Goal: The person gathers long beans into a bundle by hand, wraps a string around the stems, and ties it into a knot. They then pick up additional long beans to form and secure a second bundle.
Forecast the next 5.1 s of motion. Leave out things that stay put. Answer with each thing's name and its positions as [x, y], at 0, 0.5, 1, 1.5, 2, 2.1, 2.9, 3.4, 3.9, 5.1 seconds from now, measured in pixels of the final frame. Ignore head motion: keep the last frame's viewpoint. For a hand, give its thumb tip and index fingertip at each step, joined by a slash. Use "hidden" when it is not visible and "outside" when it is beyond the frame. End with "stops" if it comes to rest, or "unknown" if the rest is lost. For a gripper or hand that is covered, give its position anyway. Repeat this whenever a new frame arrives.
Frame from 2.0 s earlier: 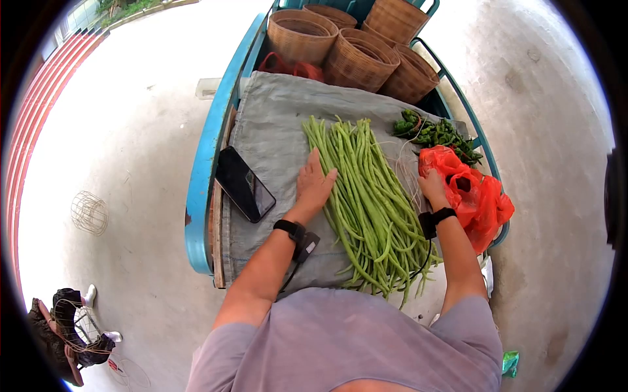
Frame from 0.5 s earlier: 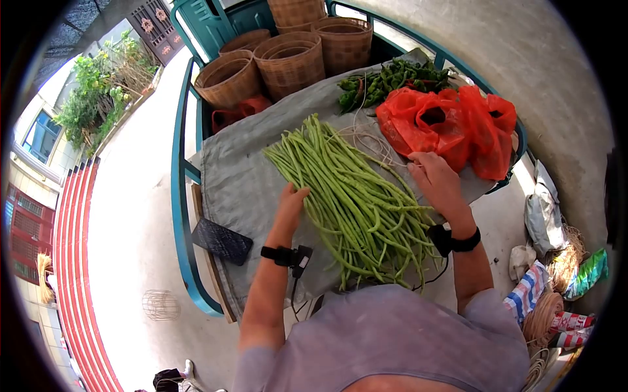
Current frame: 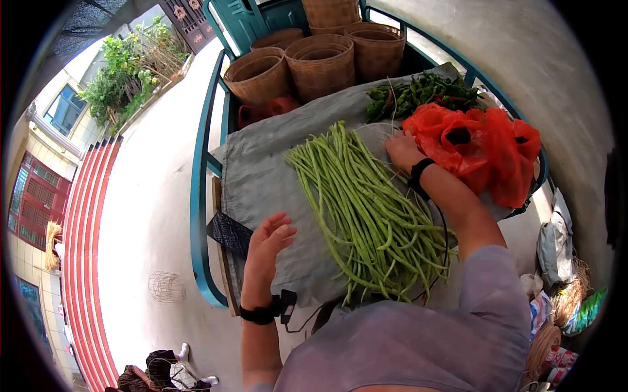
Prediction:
bundle of long green beans: hidden hidden hidden hidden hidden hidden [260, 214] [251, 244] [244, 237] [256, 216]
thin tan string: [391, 157] [392, 187] [396, 167] [392, 160] [413, 141] stops
left hand: [284, 225]/[284, 215] [235, 182]/[244, 181] [254, 176]/[260, 178] [236, 175]/[241, 177] [233, 174]/[240, 175] [232, 174]/[240, 174] [225, 166]/[230, 167] [233, 168]/[239, 169] [233, 170]/[250, 170] [219, 165]/[225, 172]
right hand: [396, 152]/[392, 147] [390, 175]/[389, 173] [394, 156]/[397, 158] [387, 171]/[391, 167] [313, 194]/[328, 194] [313, 190]/[324, 192] [299, 247]/[304, 243] [323, 217]/[327, 208] [324, 206]/[333, 204] [310, 252]/[316, 246]

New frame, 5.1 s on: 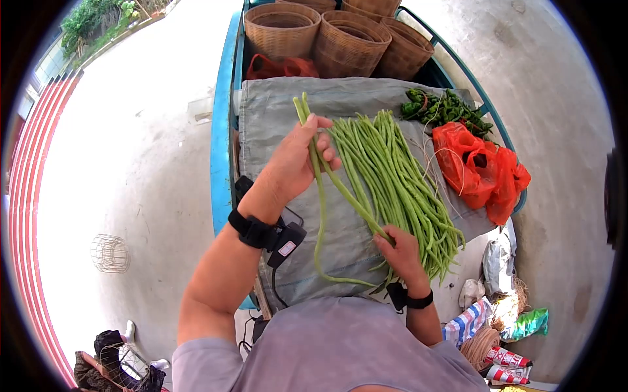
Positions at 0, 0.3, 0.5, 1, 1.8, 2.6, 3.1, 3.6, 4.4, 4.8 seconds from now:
bundle of long green beans: [336, 196] [336, 195] [336, 207] [325, 210] [327, 206] [335, 196] [331, 197] [330, 207] [327, 211] [331, 198]
left hand: [314, 118]/[325, 131] [300, 115]/[311, 125] [288, 120]/[296, 127] [297, 128]/[305, 132] [325, 130]/[337, 131] [324, 126]/[337, 129] [285, 125]/[290, 136] [299, 123]/[299, 132] [334, 127]/[339, 128] [333, 124]/[351, 124]
right hand: [377, 241]/[381, 236] [400, 255]/[404, 256] [430, 262]/[429, 267] [401, 171]/[408, 168] [381, 160]/[390, 158] [344, 199]/[349, 191] [403, 250]/[412, 234] [411, 173]/[418, 169] [377, 159]/[382, 156] [345, 168]/[350, 163]

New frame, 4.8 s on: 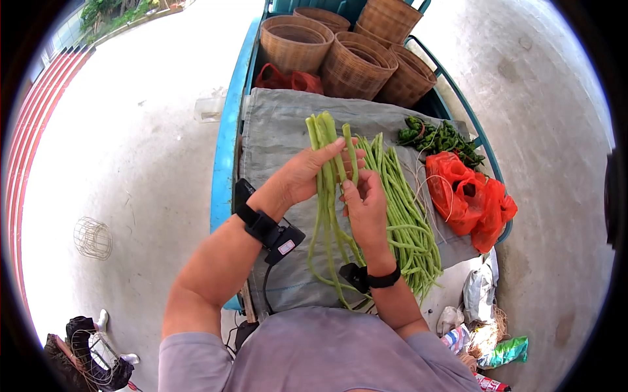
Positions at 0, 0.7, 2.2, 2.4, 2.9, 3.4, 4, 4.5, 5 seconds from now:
bundle of long green beans: [329, 208] [334, 205] [317, 220] [320, 220] [325, 215] [327, 221] [320, 228] [327, 216] [337, 210]
left hand: [340, 139]/[355, 142] [337, 138]/[350, 145] [321, 148]/[322, 153] [324, 147]/[328, 150] [334, 146]/[341, 146] [335, 149]/[337, 154] [336, 159]/[332, 162] [336, 145]/[344, 152] [340, 142]/[343, 155]
right hand: [345, 182]/[350, 177] [338, 182]/[355, 164] [362, 195]/[364, 187] [363, 212]/[363, 198] [345, 225]/[343, 207] [392, 194]/[395, 190] [376, 166]/[379, 168] [346, 197]/[349, 187] [328, 220]/[352, 185]

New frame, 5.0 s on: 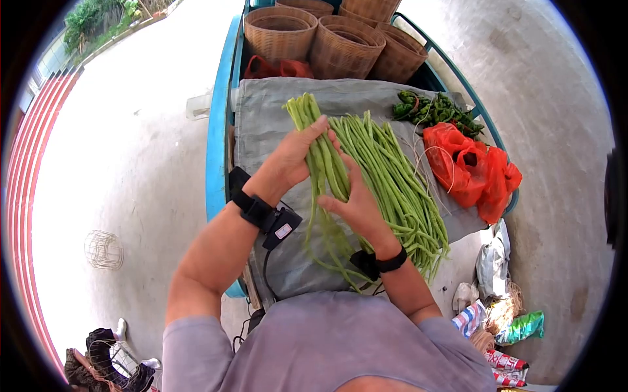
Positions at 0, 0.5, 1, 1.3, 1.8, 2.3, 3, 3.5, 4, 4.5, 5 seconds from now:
bundle of long green beans: [330, 186] [329, 190] [336, 192] [339, 190] [345, 198] [328, 201] [323, 200] [320, 202] [312, 210] stops
thin tan string: [446, 151] [446, 151] [446, 151] [446, 151] [446, 151] [446, 151] [438, 135] [370, 210] [358, 137] [330, 152] [350, 136]
left hand: [323, 117]/[329, 130] [317, 120]/[321, 126] [341, 134]/[343, 144] [304, 117]/[300, 127] [283, 121]/[280, 127] [315, 125]/[315, 128] [326, 128]/[326, 131] [338, 141]/[338, 132] [334, 149]/[327, 139] [341, 154]/[338, 144] [332, 147]/[325, 142]
right hand: [321, 197]/[343, 160] [321, 201]/[330, 174] [331, 205]/[337, 180] [362, 231]/[377, 195] [440, 246]/[440, 218] [434, 150]/[433, 141] [442, 135]/[445, 139] [345, 140]/[349, 142] [391, 146]/[395, 142] [348, 153]/[336, 144] [382, 124]/[379, 123]

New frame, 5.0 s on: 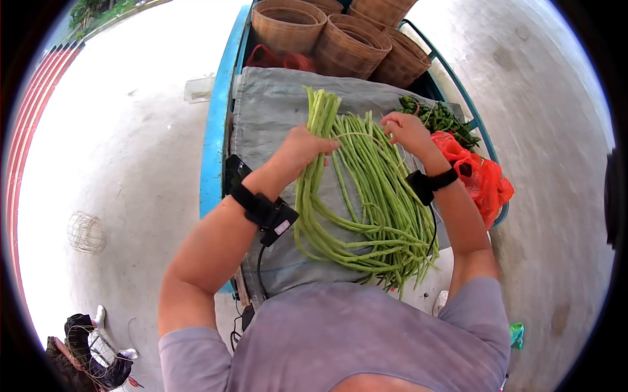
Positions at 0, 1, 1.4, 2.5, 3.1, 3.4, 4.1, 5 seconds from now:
bundle of long green beans: [310, 211] [311, 206] [317, 202] [317, 204] [318, 205] [323, 204] [422, 235] [414, 221]
thin tan string: [355, 134] [334, 144] [339, 140] [344, 138] [339, 137] [320, 141] [295, 147] [474, 214]
left hand: [338, 143]/[330, 137] [334, 138]/[326, 133] [343, 129]/[340, 128] [330, 128]/[327, 132] [330, 128]/[330, 132] [338, 130]/[342, 131] [430, 255]/[435, 220] [448, 202]/[444, 180]
right hand: [386, 126]/[383, 124] [385, 154]/[389, 156] [366, 151]/[371, 147] [371, 146]/[372, 144] [381, 135]/[383, 136] [351, 146]/[348, 144] [324, 153]/[316, 142] [462, 204]/[456, 195]

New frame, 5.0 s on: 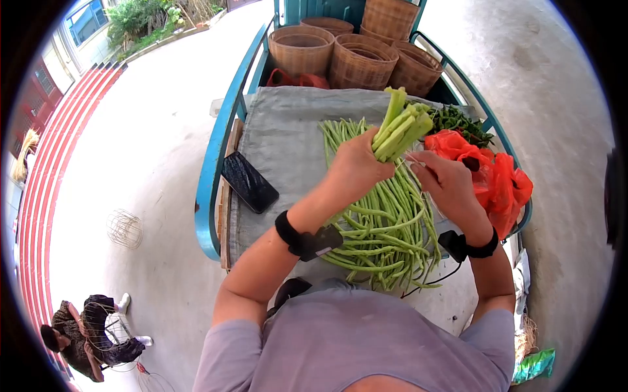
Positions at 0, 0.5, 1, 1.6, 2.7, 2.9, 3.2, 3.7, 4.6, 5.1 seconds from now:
bundle of long green beans: [358, 186] [362, 189] [376, 188] [348, 166] [362, 173] [370, 172] [367, 174] [363, 180] [347, 187] [345, 184]
thin tan string: [400, 160] [410, 169] [380, 179] [362, 136] [371, 145] [380, 144] [378, 144] [379, 149] [370, 150] [363, 152]
left hand: [393, 164]/[389, 145] [390, 167]/[381, 147] [400, 195]/[394, 162] [351, 113]/[356, 127] [362, 118]/[367, 131] [372, 122]/[371, 136] [376, 128]/[369, 139] [379, 137]/[368, 140] [361, 148]/[369, 153] [339, 138]/[334, 148]
right hand: [416, 169]/[411, 162] [448, 185]/[442, 179] [411, 145]/[407, 152] [382, 153]/[381, 143] [379, 155]/[382, 142] [382, 152]/[390, 138] [384, 148]/[383, 142] [389, 149]/[383, 149] [405, 134]/[400, 135] [407, 150]/[403, 153]

